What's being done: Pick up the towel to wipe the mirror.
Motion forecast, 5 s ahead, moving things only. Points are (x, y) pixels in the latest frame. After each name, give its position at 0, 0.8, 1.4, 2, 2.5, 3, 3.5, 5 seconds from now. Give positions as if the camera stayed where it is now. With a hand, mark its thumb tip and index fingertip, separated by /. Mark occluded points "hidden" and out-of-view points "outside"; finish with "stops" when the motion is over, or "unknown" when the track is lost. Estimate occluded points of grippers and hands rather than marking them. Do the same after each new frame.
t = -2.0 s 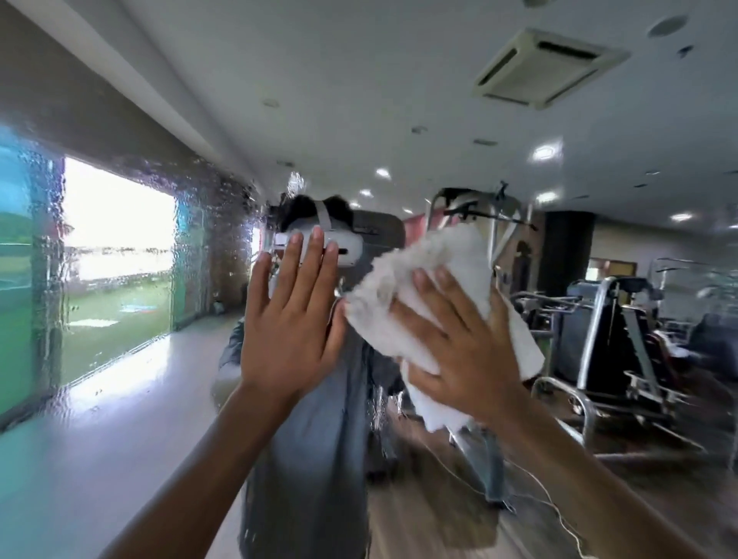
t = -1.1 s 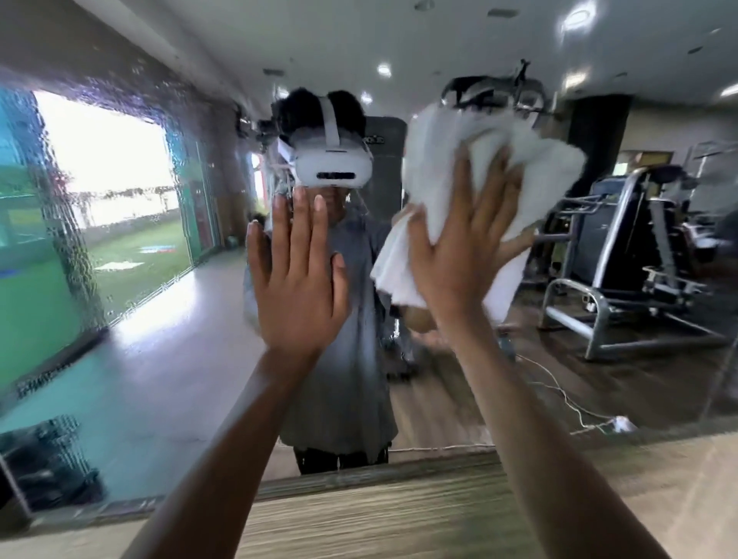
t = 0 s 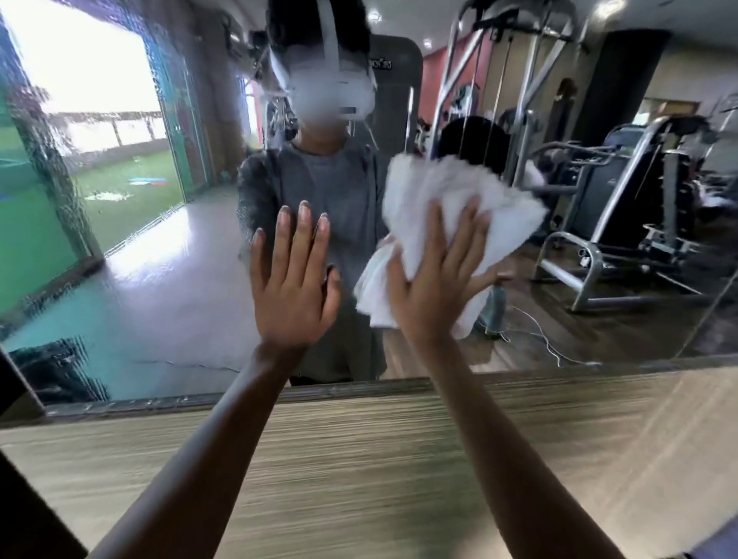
white towel: (446, 242) (477, 299) (476, 265) (473, 174) (505, 59) outside outside outside
left hand: (326, 260)/(316, 214) (324, 262)/(314, 219) (321, 265)/(314, 220) (322, 266)/(316, 221) (284, 104)/(271, 43) (284, 23)/outside outside outside
right hand: (397, 241)/(438, 197) (439, 306)/(473, 275) (438, 266)/(482, 230) (420, 163)/(476, 111) (457, 23)/outside outside outside outside

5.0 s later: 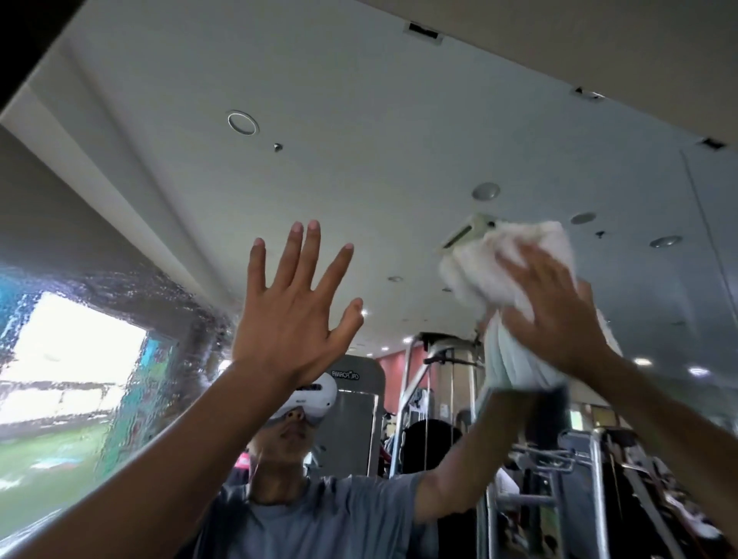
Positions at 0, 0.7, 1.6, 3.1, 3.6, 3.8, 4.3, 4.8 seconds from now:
white towel: (525, 302) (490, 243) (486, 332) (410, 204) (342, 162) (417, 153) (322, 195) (307, 262)
left hand: (356, 298)/(343, 241) (337, 292)/(323, 240) (333, 297)/(325, 246) (327, 267)/(297, 200) (284, 273)/(270, 221) (222, 276)/(216, 222) (197, 298)/(181, 235) (138, 349)/(137, 282)
right hand: (500, 301)/(497, 251) (453, 213)/(477, 182) (455, 347)/(443, 285) (398, 227)/(357, 182) (314, 166)/(289, 126) (382, 140)/(388, 101) (309, 212)/(288, 155) (273, 275)/(275, 216)

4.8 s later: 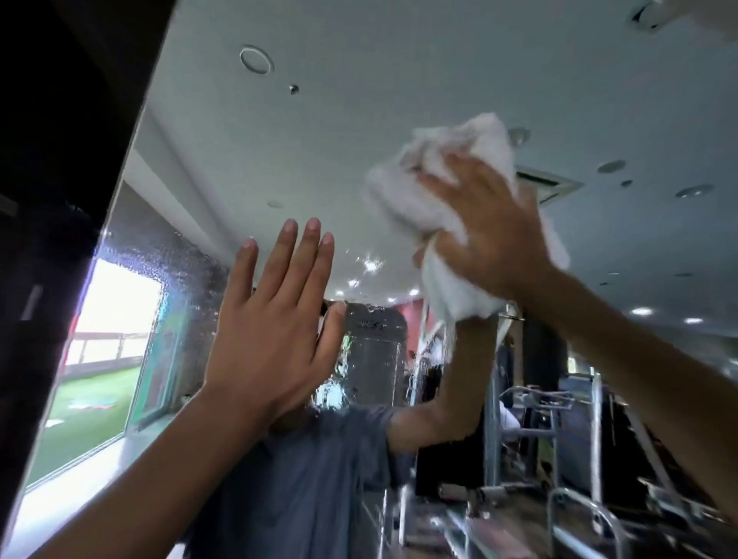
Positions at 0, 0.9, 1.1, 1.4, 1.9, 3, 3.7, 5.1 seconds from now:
white towel: (464, 214) (456, 293) (481, 282) (442, 304) (426, 313) (394, 401) (464, 496) (405, 421)
left hand: (333, 297)/(315, 235) (320, 337)/(308, 268) (318, 341)/(305, 275) (319, 339)/(306, 275) (315, 338)/(304, 273) (277, 429)/(264, 361) (270, 446)/(258, 376) (247, 520)/(232, 444)
right hand: (434, 227)/(424, 168) (413, 297)/(434, 236) (455, 291)/(467, 233) (401, 314)/(421, 248) (375, 318)/(403, 253) (340, 424)/(356, 340) (416, 516)/(425, 431) (337, 435)/(373, 357)

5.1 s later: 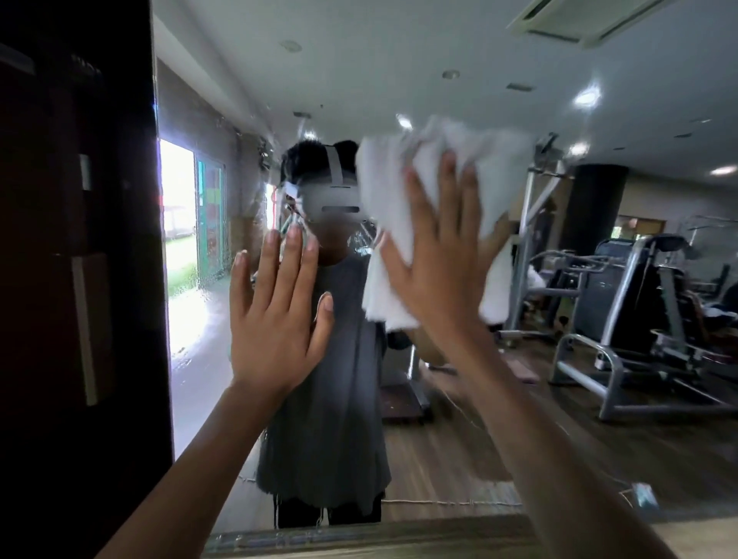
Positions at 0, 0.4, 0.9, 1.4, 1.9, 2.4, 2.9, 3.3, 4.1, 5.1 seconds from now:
white towel: (441, 221) (503, 258) (497, 295) (470, 372) (442, 412) (416, 453) (387, 436) (408, 333) (419, 400) (417, 331)
left hand: (318, 290)/(300, 237) (313, 328)/(297, 277) (314, 328)/(299, 277) (308, 384)/(295, 338) (308, 383)/(295, 338) (287, 408)/(278, 364) (287, 409)/(279, 366) (289, 403)/(279, 364) (291, 344)/(276, 297) (301, 282)/(288, 229)
right hand: (382, 233)/(414, 166) (454, 244)/(502, 199) (450, 291)/(495, 243) (432, 391)/(446, 336) (407, 432)/(417, 381) (382, 478)/(392, 428) (357, 461)/(362, 409) (353, 346)/(382, 289) (388, 424)/(388, 369) (384, 354)/(382, 290)

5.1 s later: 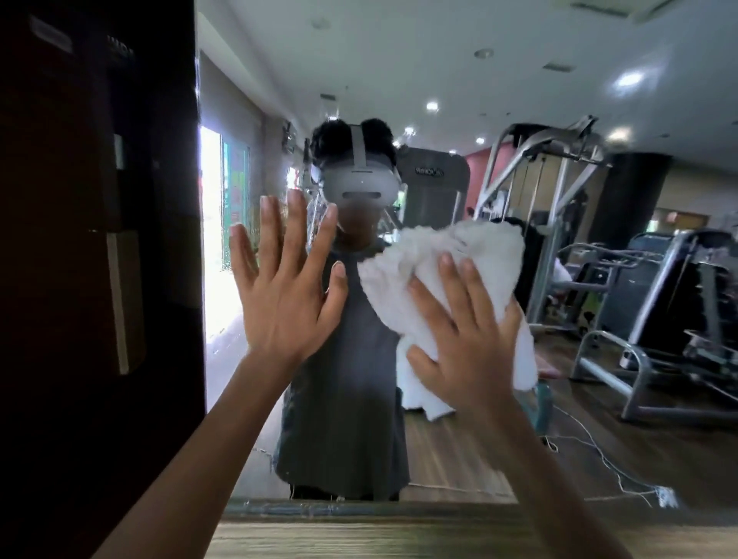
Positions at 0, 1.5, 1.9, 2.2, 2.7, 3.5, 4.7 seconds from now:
white towel: (450, 311) (454, 153) outside (562, 31) (541, 18) outside outside
left hand: (333, 257)/(323, 201) (352, 162)/(341, 95) (366, 41)/outside (370, 40)/outside (361, 30)/outside outside outside
right hand: (414, 333)/(416, 268) (402, 180)/(399, 94) outside (514, 69)/outside (500, 69)/outside outside outside

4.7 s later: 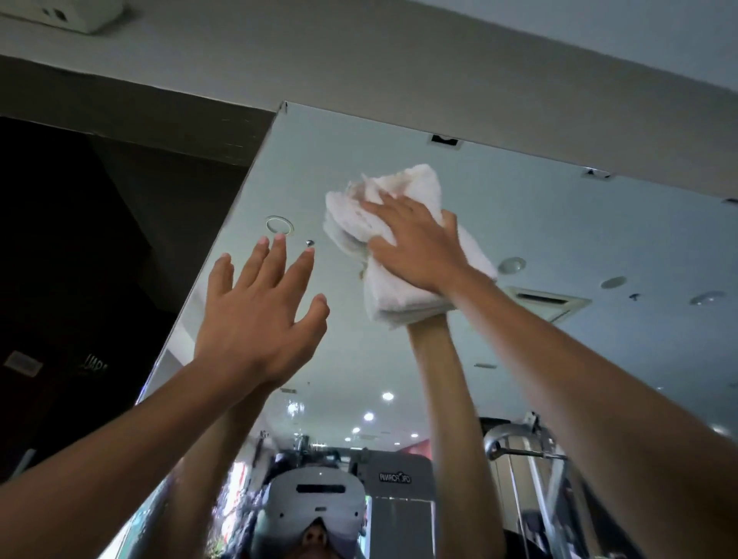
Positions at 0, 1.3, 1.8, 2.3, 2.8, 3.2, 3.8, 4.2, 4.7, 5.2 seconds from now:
white towel: (404, 244) (315, 272) (284, 320) (213, 403) (223, 435) (270, 438) outside outside outside outside
left hand: (321, 296)/(312, 240) (232, 405)/(217, 331) (223, 416)/(207, 339) outside/(128, 470) outside outside outside outside unknown
right hand: (369, 234)/(361, 200) (275, 273)/(243, 245) (233, 349)/(202, 297) (151, 463)/(115, 399) (151, 503)/(126, 411) (175, 498)/(187, 402) outside outside/(208, 558) outside unknown

